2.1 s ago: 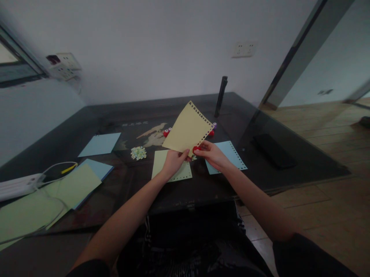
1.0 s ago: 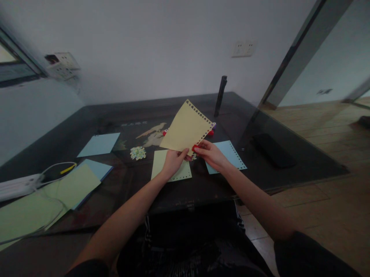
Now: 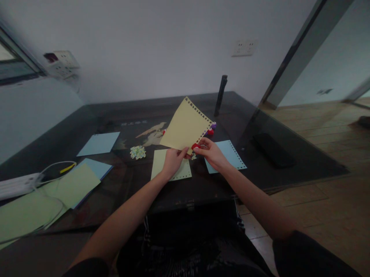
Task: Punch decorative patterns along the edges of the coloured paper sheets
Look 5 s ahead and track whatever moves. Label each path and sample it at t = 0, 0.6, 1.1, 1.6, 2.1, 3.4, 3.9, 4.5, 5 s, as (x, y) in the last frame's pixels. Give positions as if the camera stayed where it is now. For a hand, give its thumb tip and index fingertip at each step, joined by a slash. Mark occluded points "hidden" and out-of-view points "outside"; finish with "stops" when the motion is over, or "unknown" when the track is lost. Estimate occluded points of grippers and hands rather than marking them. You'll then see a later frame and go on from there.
yellow paper sheet with punched edges: (187, 126) (184, 128) (184, 135) (188, 136) hidden (176, 133) (178, 131) (176, 131) (180, 133)
small red craft punch: (195, 147) (198, 147) (196, 150) (195, 149) (195, 146) (215, 124) (201, 135) (205, 132) (205, 132)
right hand: (194, 150)/(198, 144) (195, 151)/(195, 141) (194, 154)/(192, 144) (194, 152)/(195, 145) (194, 148)/(196, 143) (212, 129)/(213, 123) (201, 139)/(200, 136) (199, 138)/(200, 136) (193, 147)/(195, 149)

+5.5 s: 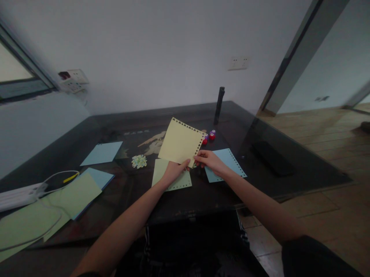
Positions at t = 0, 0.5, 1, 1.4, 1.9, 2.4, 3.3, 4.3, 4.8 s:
yellow paper sheet with punched edges: (182, 142) (182, 142) (182, 142) (183, 141) (186, 146) (188, 150) stops
left hand: (189, 161)/(189, 165) (189, 160)/(189, 163) (189, 160)/(189, 163) (190, 159)/(190, 162) (192, 163)/(190, 178) (187, 159)/(187, 161) stops

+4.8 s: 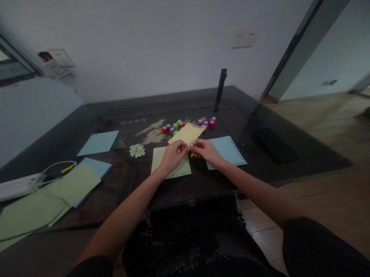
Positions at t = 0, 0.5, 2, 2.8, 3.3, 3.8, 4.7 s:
yellow paper sheet with punched edges: (187, 135) (187, 135) (207, 129) (186, 127) (192, 135) (222, 132) (224, 150)
left hand: (187, 148)/(187, 150) (187, 148)/(187, 149) (190, 151)/(193, 151) (179, 137)/(178, 130) (182, 142)/(183, 135) (204, 139)/(196, 122) (209, 154)/(209, 151)
right hand: (190, 147)/(192, 149) (189, 147)/(192, 148) (206, 131)/(207, 132) (198, 140)/(194, 141) (205, 135)/(205, 133) (232, 133)/(235, 124) (234, 150)/(232, 143)

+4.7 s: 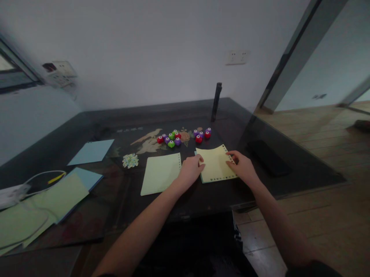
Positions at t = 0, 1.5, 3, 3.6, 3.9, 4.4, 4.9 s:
pale green paper sheet with punched edges: (162, 173) (162, 173) (161, 165) (169, 149) (168, 145) stops
left hand: (204, 166)/(204, 163) (165, 154)/(168, 153) (151, 153)/(150, 150) (163, 160)/(165, 163) (161, 156)/(161, 162) stops
right hand: (229, 162)/(227, 155) (209, 156)/(206, 155) (175, 152)/(175, 151) (181, 145)/(180, 144) (179, 152)/(178, 151) (177, 156)/(176, 155) (178, 157)/(178, 156)

